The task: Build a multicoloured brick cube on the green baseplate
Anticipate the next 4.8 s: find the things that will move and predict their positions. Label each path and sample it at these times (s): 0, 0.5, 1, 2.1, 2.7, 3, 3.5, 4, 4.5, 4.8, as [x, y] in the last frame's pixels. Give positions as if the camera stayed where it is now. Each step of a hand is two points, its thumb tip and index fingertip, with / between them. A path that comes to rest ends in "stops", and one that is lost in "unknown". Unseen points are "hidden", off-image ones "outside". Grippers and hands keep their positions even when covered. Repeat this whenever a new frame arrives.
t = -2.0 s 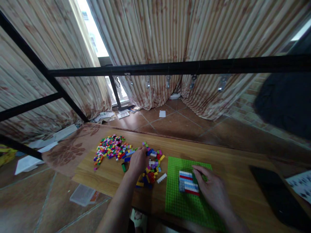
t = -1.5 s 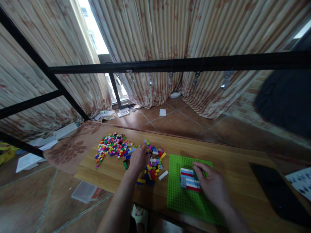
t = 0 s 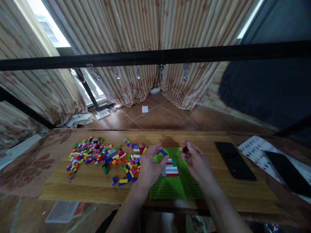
blue brick: [163, 153] [164, 152] [117, 145] [112, 149] [123, 150] [119, 160] [113, 176] stops
small black brick: [185, 150] [180, 156] hidden hidden hidden hidden hidden hidden hidden hidden
left hand: [166, 156]/[163, 146] [166, 158]/[166, 146] [118, 141]/[114, 137] [118, 151]/[116, 142] [126, 157]/[127, 147] [117, 165]/[121, 157] [108, 174]/[114, 169] [111, 167]/[112, 162] [113, 163]/[115, 161] [98, 164]/[103, 159]
right hand: [185, 143]/[182, 143] [181, 145]/[173, 147] [148, 162]/[146, 161] [139, 165]/[131, 164] [148, 158]/[142, 156] [145, 160]/[140, 159] [139, 161]/[135, 159] stops

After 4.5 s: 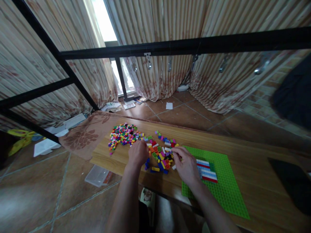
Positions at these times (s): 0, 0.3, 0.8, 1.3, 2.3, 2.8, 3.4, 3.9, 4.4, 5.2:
blue brick: [141, 145] [141, 145] [141, 145] [145, 144] [154, 142] [199, 157] [212, 159] [200, 161] stops
left hand: [146, 148]/[147, 148] [134, 146]/[137, 143] [139, 150]/[138, 146] [146, 150]/[149, 144] [154, 146]/[156, 143] [199, 156]/[200, 157] [208, 157]/[209, 157] [191, 157]/[194, 158] [199, 160]/[198, 161] [200, 160]/[200, 163]
right hand: [175, 153]/[169, 151] [176, 154]/[170, 152] [173, 154]/[168, 153] [173, 154]/[168, 154] [184, 153]/[177, 151] [211, 156]/[207, 150] [211, 163]/[208, 153] [200, 166]/[197, 157] [197, 166]/[194, 156] [202, 162]/[197, 158]

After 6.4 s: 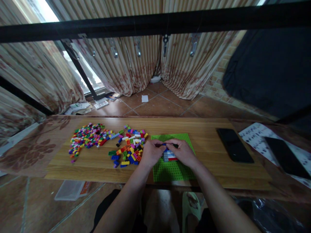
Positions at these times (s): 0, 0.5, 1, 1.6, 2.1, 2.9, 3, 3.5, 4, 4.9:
small orange brick: hidden hidden hidden hidden hidden hidden hidden [138, 161] [147, 148] [167, 148]
left hand: [165, 147]/[166, 146] [165, 147]/[165, 146] [165, 147]/[165, 146] [131, 130]/[131, 130] [130, 147]/[133, 145] [131, 142]/[134, 142] [127, 142]/[130, 141] [122, 142]/[125, 140] [138, 142]/[142, 142] [160, 148]/[163, 151]
right hand: [167, 145]/[163, 145] [167, 144]/[163, 145] [168, 150]/[165, 142] [173, 156]/[170, 138] [170, 155]/[166, 139] [146, 158]/[142, 159] [147, 158]/[141, 160] [138, 163]/[136, 161] [149, 148]/[146, 146] [168, 148]/[165, 145]

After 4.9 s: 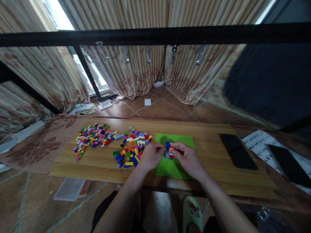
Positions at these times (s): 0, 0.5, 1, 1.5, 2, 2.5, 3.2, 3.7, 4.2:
left hand: [164, 150]/[167, 153] [169, 150]/[168, 155] [163, 147]/[162, 155] [165, 149]/[167, 152] [168, 149]/[168, 150] [167, 149]/[167, 149] [167, 149]/[167, 150] [168, 150]/[169, 148] [132, 142]/[135, 140]
right hand: [172, 150]/[169, 147] [169, 151]/[166, 149] [169, 153]/[167, 152] [169, 152]/[168, 149] [179, 145]/[176, 144] [180, 146]/[176, 144] [179, 147]/[175, 145] [175, 159]/[169, 143] [176, 157]/[169, 141]

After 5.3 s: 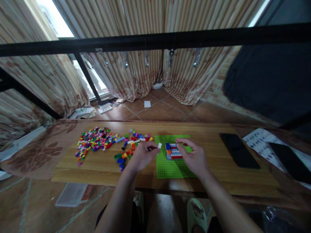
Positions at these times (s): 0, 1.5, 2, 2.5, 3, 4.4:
long white brick: [159, 147] [172, 145] stops
left hand: [159, 149]/[159, 153] [165, 147]/[168, 143] [166, 148]/[169, 143] [166, 148]/[169, 144] [170, 145]/[170, 144] [167, 146]/[170, 143]
right hand: [179, 144]/[175, 142] [173, 150]/[171, 150] [175, 148]/[173, 140] [173, 153]/[169, 142] stops

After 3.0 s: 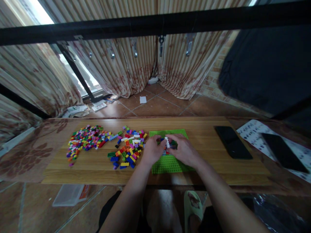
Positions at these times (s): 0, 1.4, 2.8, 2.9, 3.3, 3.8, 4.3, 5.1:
left hand: [164, 140]/[164, 140] [161, 142]/[164, 138] [164, 141]/[163, 139] [164, 142]/[164, 140] [164, 142]/[165, 141] [161, 137]/[163, 142] [166, 141]/[167, 143] [136, 131]/[138, 128]
right hand: [169, 149]/[165, 137] [168, 148]/[164, 140] [168, 148]/[163, 142] [168, 149]/[162, 142] [168, 149]/[162, 142] [172, 143]/[167, 136] [171, 145]/[167, 138] [170, 154]/[166, 138]

